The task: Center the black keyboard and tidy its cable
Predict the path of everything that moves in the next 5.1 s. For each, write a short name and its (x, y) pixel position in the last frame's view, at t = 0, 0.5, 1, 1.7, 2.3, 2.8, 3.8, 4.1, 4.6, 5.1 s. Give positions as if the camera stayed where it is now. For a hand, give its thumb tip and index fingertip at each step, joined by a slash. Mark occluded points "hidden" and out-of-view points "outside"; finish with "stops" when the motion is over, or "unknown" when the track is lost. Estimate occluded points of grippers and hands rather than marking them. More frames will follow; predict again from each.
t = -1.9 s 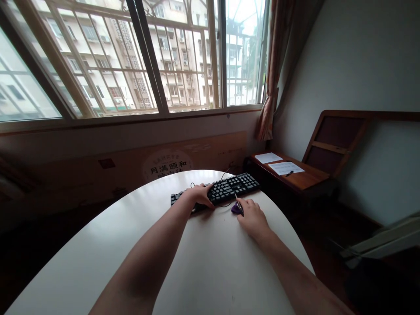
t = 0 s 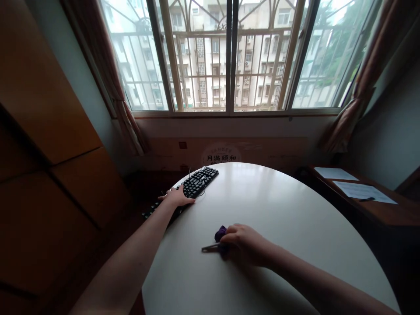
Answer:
black keyboard: (184, 192) (185, 195) (185, 195) (185, 195) (184, 193) (232, 198) (263, 218) (258, 215) stops
black keyboard cable: (185, 190) (192, 195) (192, 195) (192, 195) (190, 195) (233, 200) (253, 216) (259, 206) stops
purple cloth and slim brush: (224, 241) (252, 287) (266, 292) stops
left hand: (195, 200)/(182, 185) (220, 206)/(213, 189) (243, 232)/(246, 221) (190, 189)/(190, 186) (166, 193)/(161, 200) (207, 188)/(204, 194) (237, 199)/(240, 200) (249, 217)/(249, 201) (257, 238)/(257, 213) (260, 239)/(243, 229)
right hand: (230, 251)/(222, 249) outside/(246, 301) (265, 209)/(260, 207) (270, 205)/(266, 205) (271, 203)/(267, 204) (273, 206)/(268, 202) (257, 225)/(252, 219) (270, 214)/(263, 211) (277, 214)/(270, 209) (279, 216)/(271, 210)

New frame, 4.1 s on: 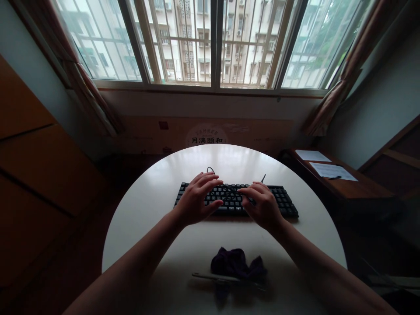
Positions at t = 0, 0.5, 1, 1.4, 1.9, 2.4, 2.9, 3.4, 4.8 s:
black keyboard cable: (230, 190) (231, 187) (231, 187) (227, 185) (208, 186) (214, 187) (224, 195) (227, 200) (236, 205)
left hand: (222, 201)/(223, 184) (225, 224)/(229, 196) (229, 224)/(213, 214) (209, 189)/(204, 186) (212, 188)/(212, 185) (218, 193)/(219, 185) (230, 222)/(231, 194) (234, 211)/(235, 201) (234, 214)/(239, 207)
right hand: (244, 197)/(238, 194) (251, 196)/(244, 192) (253, 199)/(245, 193) (250, 196)/(242, 191) (254, 190)/(251, 180) (239, 204)/(236, 191) (239, 202)/(238, 196) (239, 203)/(239, 202) (242, 198)/(243, 199)

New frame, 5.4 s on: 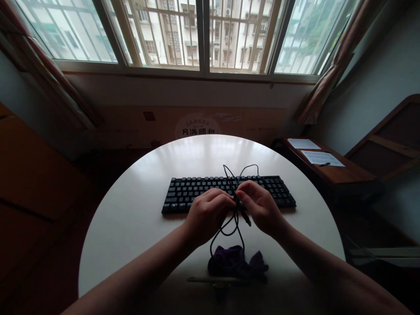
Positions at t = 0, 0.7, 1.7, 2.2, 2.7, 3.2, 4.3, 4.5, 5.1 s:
black keyboard cable: (235, 206) (234, 207) (235, 207) (236, 203) (236, 206) (237, 208) (242, 195) (244, 199) (241, 196)
left hand: (233, 206)/(234, 209) (235, 208)/(237, 210) (236, 210)/(239, 211) (235, 209)/(237, 212) (236, 209)/(241, 208) (238, 208)/(244, 208) (234, 206)/(238, 205) (238, 211)/(243, 211) (231, 202)/(235, 200)

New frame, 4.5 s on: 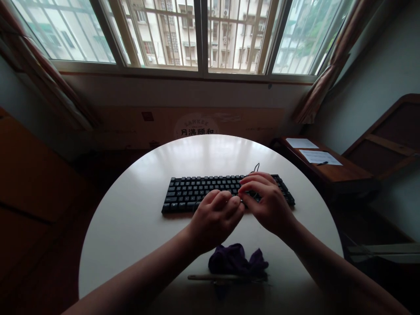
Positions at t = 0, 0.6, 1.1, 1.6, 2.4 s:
left hand: (238, 209)/(242, 209) (230, 201)/(234, 198) (234, 205)/(232, 205) (236, 207)/(235, 209) (230, 206)/(233, 206)

